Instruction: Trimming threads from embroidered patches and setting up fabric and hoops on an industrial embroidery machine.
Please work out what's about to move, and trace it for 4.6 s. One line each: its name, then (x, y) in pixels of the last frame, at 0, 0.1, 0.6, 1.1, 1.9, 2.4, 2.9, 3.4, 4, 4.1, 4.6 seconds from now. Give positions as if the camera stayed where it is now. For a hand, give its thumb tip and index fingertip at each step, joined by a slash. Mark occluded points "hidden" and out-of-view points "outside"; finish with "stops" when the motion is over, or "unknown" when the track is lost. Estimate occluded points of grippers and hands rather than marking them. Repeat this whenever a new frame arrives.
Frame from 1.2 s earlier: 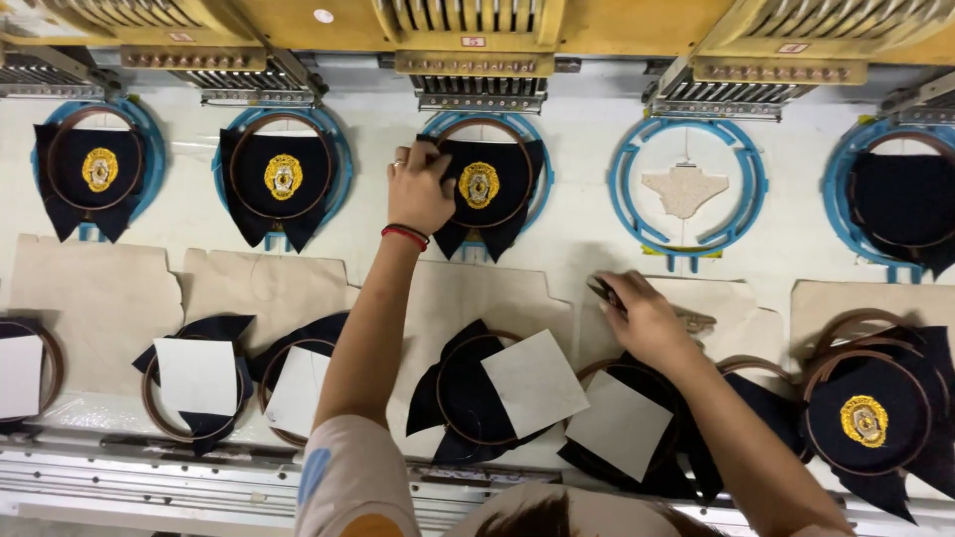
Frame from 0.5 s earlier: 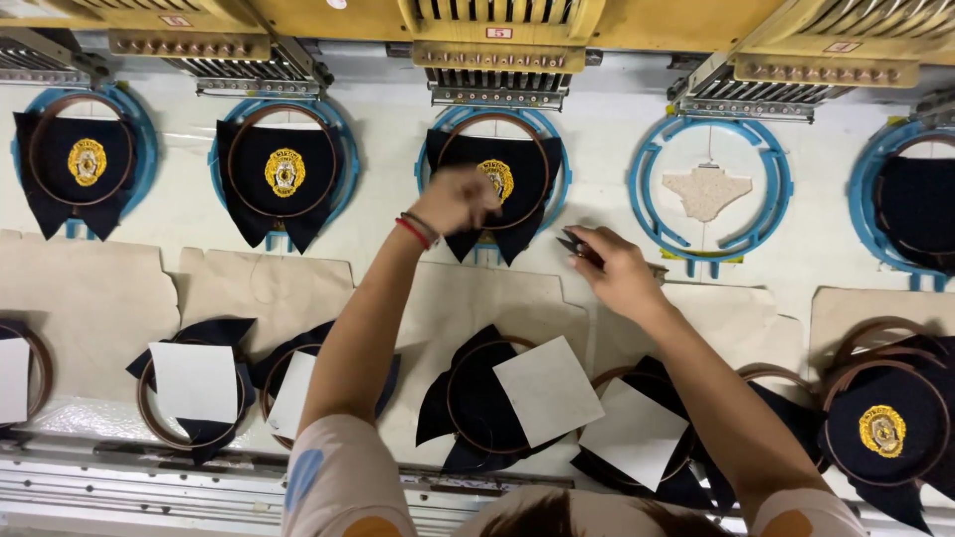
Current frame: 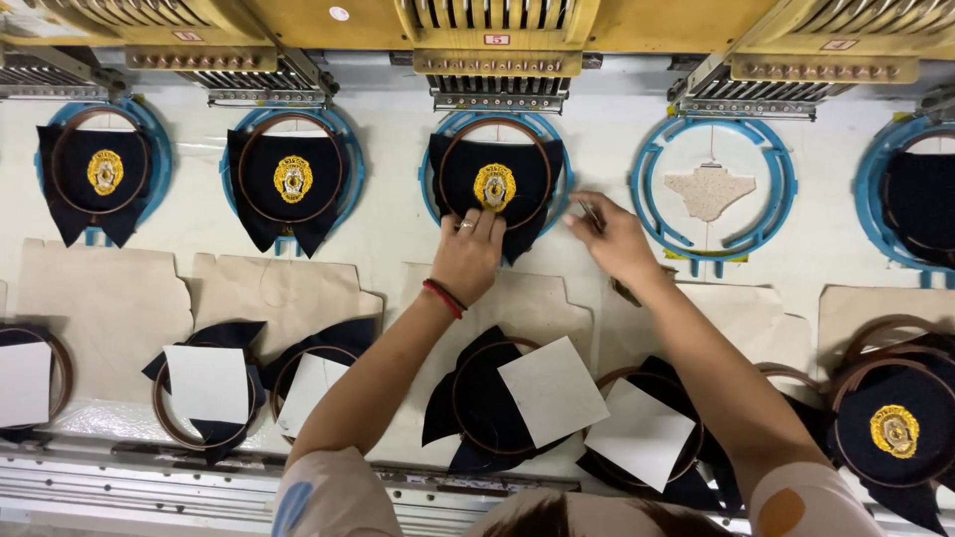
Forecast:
brown hoop with navy fabric and gold embroidered badge: (495, 179) (484, 203) (517, 225) (889, 390) (931, 459) (902, 457) stops
white square backing sheet: (640, 434) (640, 434) (640, 434) (640, 434) (699, 298) (688, 191) (749, 192) hidden hidden hidden hidden
brown hoop with plain navy fabric: (794, 415) (794, 415) (794, 415) (794, 415) (794, 415) (778, 439) (818, 326) (715, 183) (710, 192) (709, 194) (722, 188)
small dark thread snips: (588, 215) (579, 212) (599, 216) hidden hidden hidden (896, 294) (778, 182) (768, 172) (796, 168) (769, 215)
left hand: (496, 235)/(501, 226) (500, 242)/(506, 240) (503, 224)/(488, 170) (568, 317)/(576, 296) (680, 283)/(666, 259) (664, 184)/(646, 152) (739, 321)/(747, 296) (640, 177)/(632, 160) (648, 176)/(636, 153) (651, 165)/(635, 150) (626, 186)/(620, 173)
right hand: (569, 220)/(571, 203) (549, 210)/(555, 207) (555, 228)/(570, 226) (945, 405)/outside (793, 392)/(792, 368) (796, 391)/(772, 363) (838, 307)/(848, 289) (760, 189)/(776, 162) (760, 186)/(764, 170) (782, 166)/(789, 155) (748, 228)/(764, 231)

